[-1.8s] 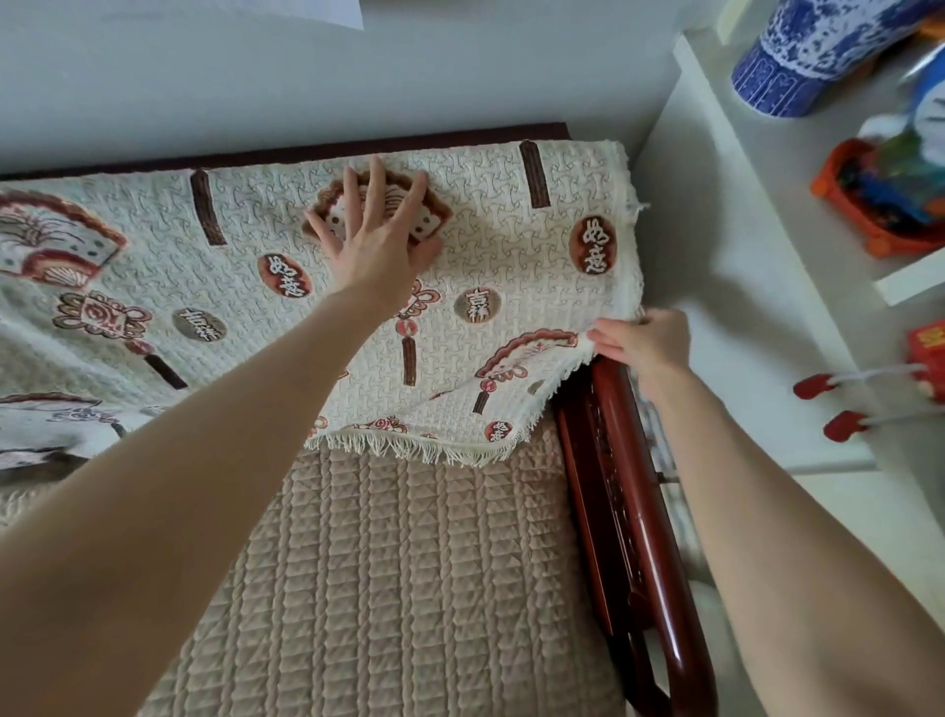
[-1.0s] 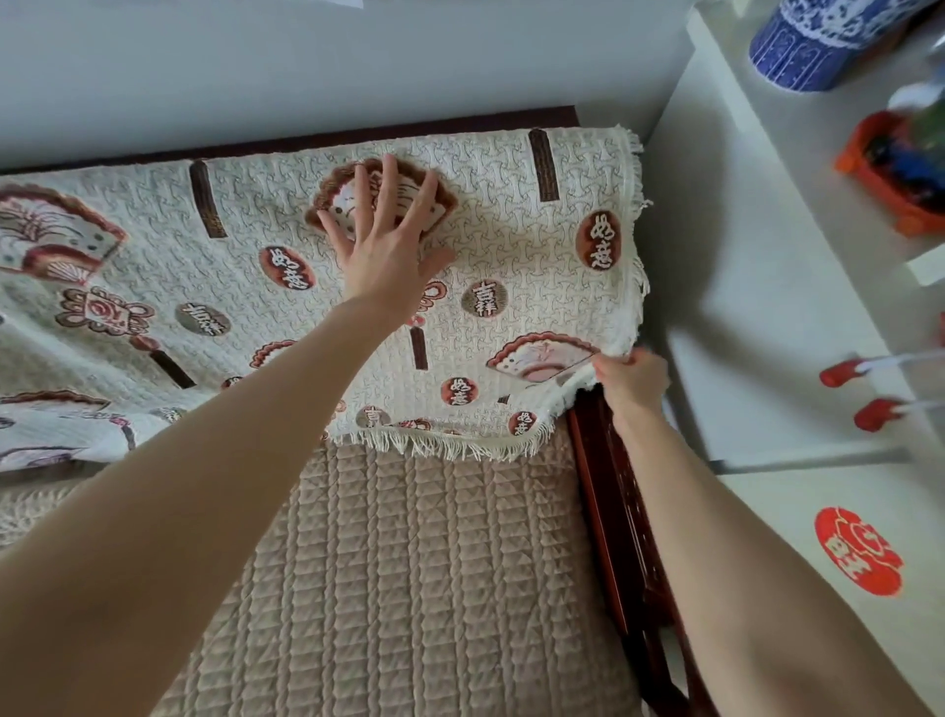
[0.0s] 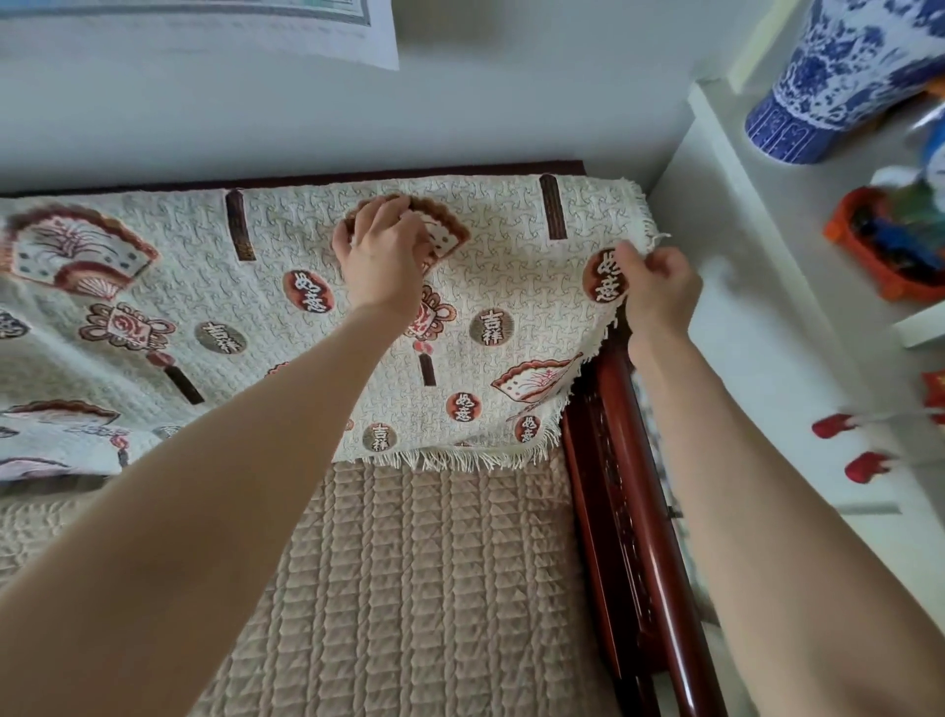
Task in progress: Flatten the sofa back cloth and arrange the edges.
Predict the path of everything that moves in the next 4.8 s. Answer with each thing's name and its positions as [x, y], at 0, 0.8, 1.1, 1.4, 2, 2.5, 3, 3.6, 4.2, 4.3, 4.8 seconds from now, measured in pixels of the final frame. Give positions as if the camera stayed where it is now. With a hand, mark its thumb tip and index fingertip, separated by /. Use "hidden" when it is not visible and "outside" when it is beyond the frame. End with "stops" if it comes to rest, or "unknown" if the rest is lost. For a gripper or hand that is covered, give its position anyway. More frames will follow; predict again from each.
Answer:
cream fan-patterned fringed sofa cloth: [281, 310] [319, 302] [319, 302] [319, 302] [319, 302] [319, 302] outside outside outside outside outside
left hand: [419, 230]/[418, 226] [205, 342]/[172, 297] outside outside outside outside outside outside outside outside outside
right hand: [616, 245]/[635, 266] [347, 294]/[395, 261] outside/[68, 340] outside outside outside outside outside outside outside outside

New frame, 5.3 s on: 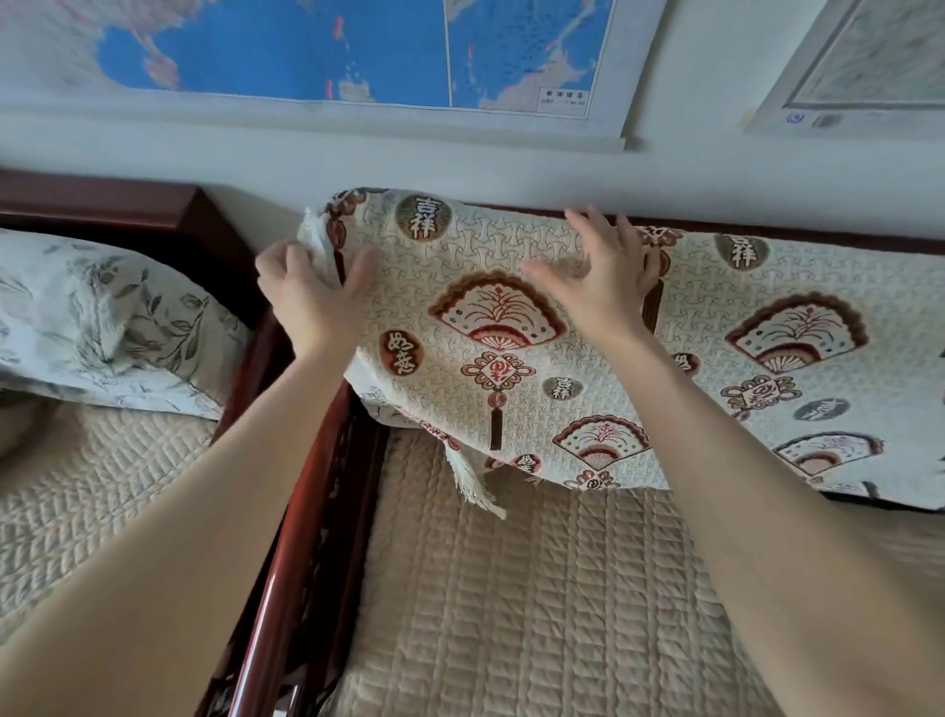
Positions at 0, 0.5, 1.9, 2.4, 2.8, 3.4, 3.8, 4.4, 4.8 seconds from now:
cream fan-patterned fringed sofa cloth: [598, 370] [652, 336] [649, 350] [646, 342] [630, 336] [562, 349] [541, 364] [537, 367] [523, 366]
left hand: [377, 246]/[331, 265] [322, 214]/[292, 232] [355, 343]/[336, 341] [373, 399]/[348, 394] [419, 447]/[371, 450] [474, 477]/[472, 434] [459, 487]/[474, 446] [432, 476]/[451, 445] [471, 465]/[464, 447]
right hand: [523, 254]/[565, 206] [511, 246]/[544, 192] [513, 332]/[567, 256] [531, 401]/[583, 330] [541, 427]/[584, 365] [526, 466]/[538, 435] [534, 478]/[541, 448] [521, 480]/[534, 448] [497, 460]/[512, 425]

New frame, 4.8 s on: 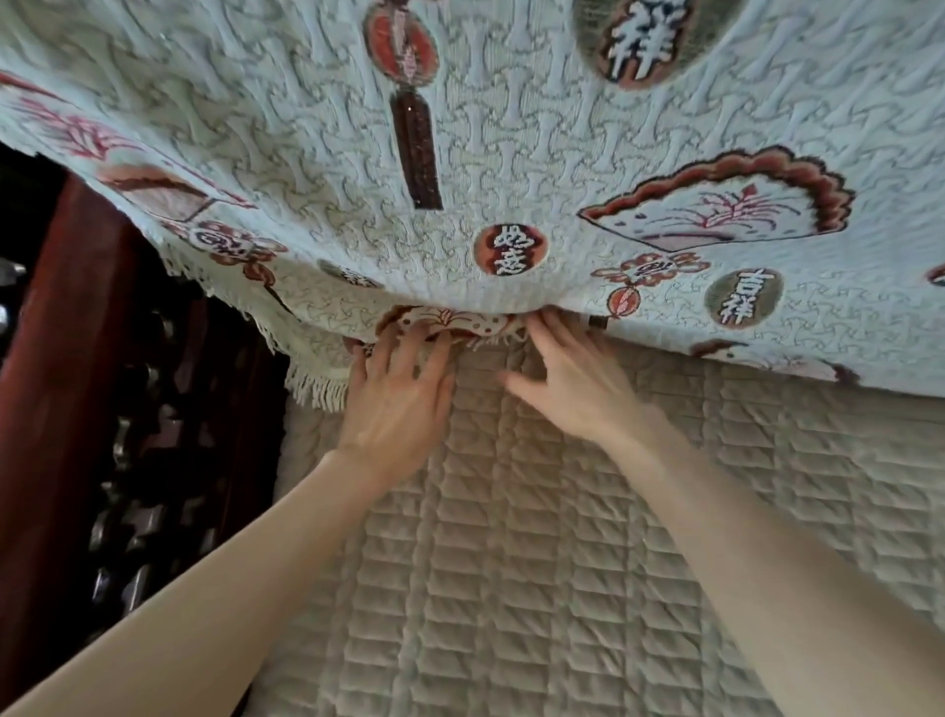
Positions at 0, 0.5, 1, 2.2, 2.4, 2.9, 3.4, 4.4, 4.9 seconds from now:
cream fan-patterned fringed sofa cloth: [546, 170] [515, 174] [511, 182] [599, 185] [630, 203] [716, 209] [757, 215] [934, 225] outside
left hand: [446, 376]/[435, 346] [419, 345]/[415, 306] [406, 323]/[398, 300] [524, 319]/[510, 305] [590, 351]/[577, 323] [717, 369]/[700, 328] [745, 378]/[732, 327] outside outside
right hand: [497, 366]/[523, 301] [464, 331]/[489, 286] [444, 311]/[477, 289] [642, 359]/[678, 309] [639, 346]/[666, 297] [739, 350]/[752, 302] [769, 368]/[791, 305] outside outside

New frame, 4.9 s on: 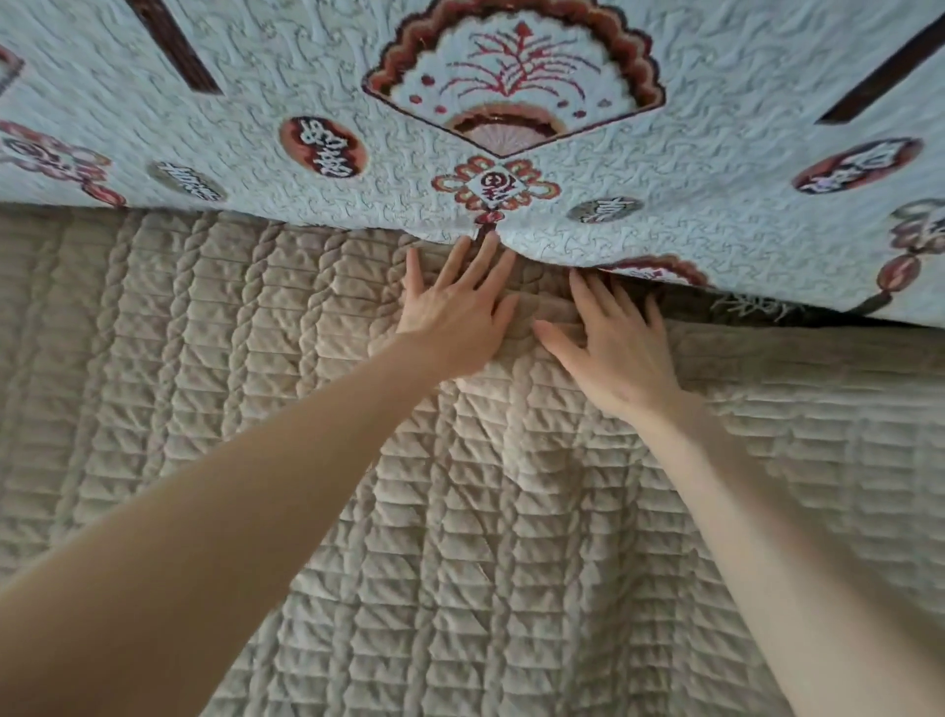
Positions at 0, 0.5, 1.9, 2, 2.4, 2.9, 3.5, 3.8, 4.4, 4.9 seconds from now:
cream fan-patterned fringed sofa cloth: [480, 126] [487, 127] [510, 138] [514, 143] [514, 148] [512, 136] [573, 137] [637, 135] [784, 158] [771, 167]
left hand: [512, 289]/[507, 242] [495, 297]/[493, 255] [487, 321]/[505, 267] [505, 311]/[513, 256] [508, 309]/[508, 258] [484, 282]/[490, 251] [506, 302]/[503, 267] [647, 359]/[638, 335] [757, 314]/[755, 288] [752, 294]/[749, 268]
right hand: [537, 317]/[572, 260] [562, 294]/[574, 270] [569, 301]/[592, 265] [575, 304]/[598, 260] [557, 290]/[583, 248] [541, 281]/[540, 249] [660, 320]/[674, 282] [741, 316]/[743, 288] [895, 290]/[870, 268] [847, 314]/[846, 286]

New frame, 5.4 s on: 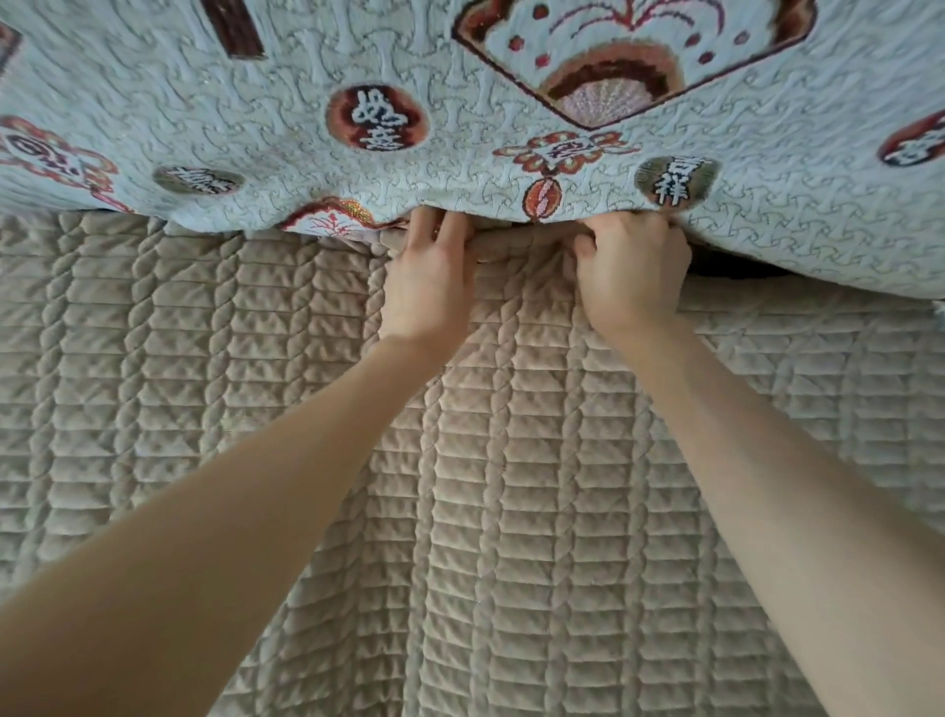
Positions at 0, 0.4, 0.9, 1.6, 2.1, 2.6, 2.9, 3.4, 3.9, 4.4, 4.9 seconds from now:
cream fan-patterned fringed sofa cloth: [472, 111] [482, 114] [506, 117] [533, 112] [517, 110] [498, 116] [521, 112] [646, 109] [748, 129] [753, 128] [756, 124]
left hand: [456, 248]/[456, 235] [489, 295]/[493, 256] [532, 276]/[520, 227] [519, 264]/[504, 217] [461, 257]/[440, 204] [420, 238]/[418, 195] [448, 261]/[444, 220] [686, 293]/[689, 245] [744, 296]/[710, 269] [767, 265]/[747, 220] [726, 258]/[724, 231]
right hand: [595, 226]/[587, 229] [587, 303]/[598, 243] [569, 267]/[573, 227] [579, 266]/[585, 221] [525, 261]/[539, 214] [472, 261]/[492, 203] [485, 257]/[502, 207] [727, 294]/[734, 257] [860, 282]/[842, 302] [823, 294]/[813, 245] [806, 271]/[807, 250]

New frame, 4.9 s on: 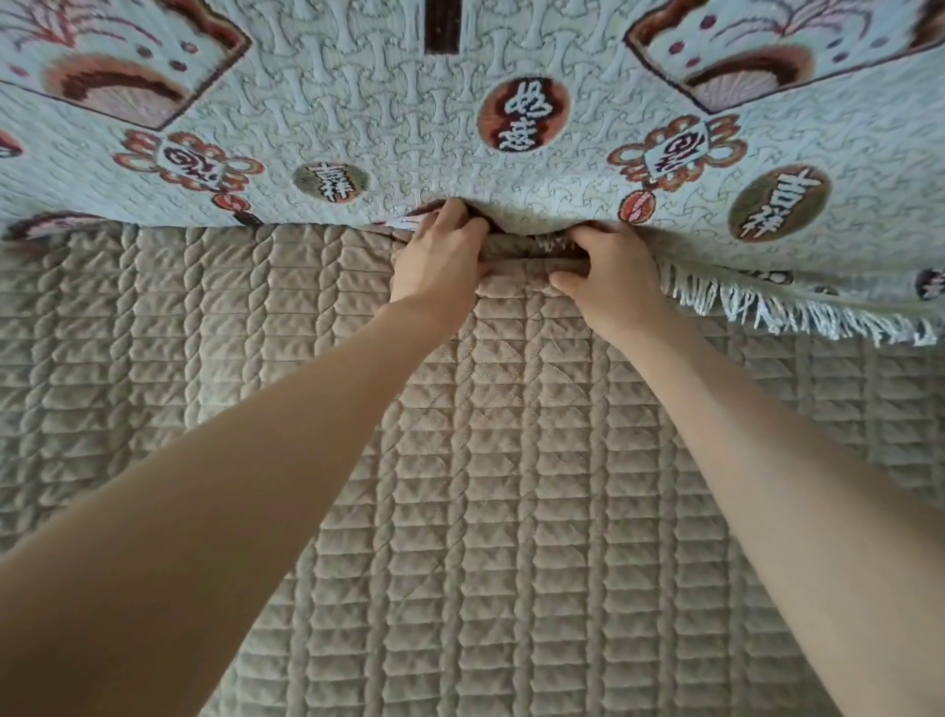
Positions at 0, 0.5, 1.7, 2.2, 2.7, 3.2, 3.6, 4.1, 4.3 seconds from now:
cream fan-patterned fringed sofa cloth: [472, 118] [481, 109] [507, 123] [511, 122] [496, 123] [497, 130] [530, 124] [607, 125] [627, 131]
left hand: [476, 251]/[478, 224] [473, 233]/[485, 211] [512, 278]/[512, 245] [521, 243]/[518, 241] [474, 259]/[460, 223] [463, 249]/[457, 214] [469, 248]/[454, 214] [652, 281]/[662, 227] [660, 274]/[661, 221]
right hand: [551, 262]/[562, 240] [593, 203]/[589, 208] [565, 260]/[575, 209] [556, 252]/[566, 213] [521, 250]/[528, 214] [502, 242]/[508, 209] [604, 286]/[616, 239] [693, 280]/[682, 245] [715, 258]/[700, 237]

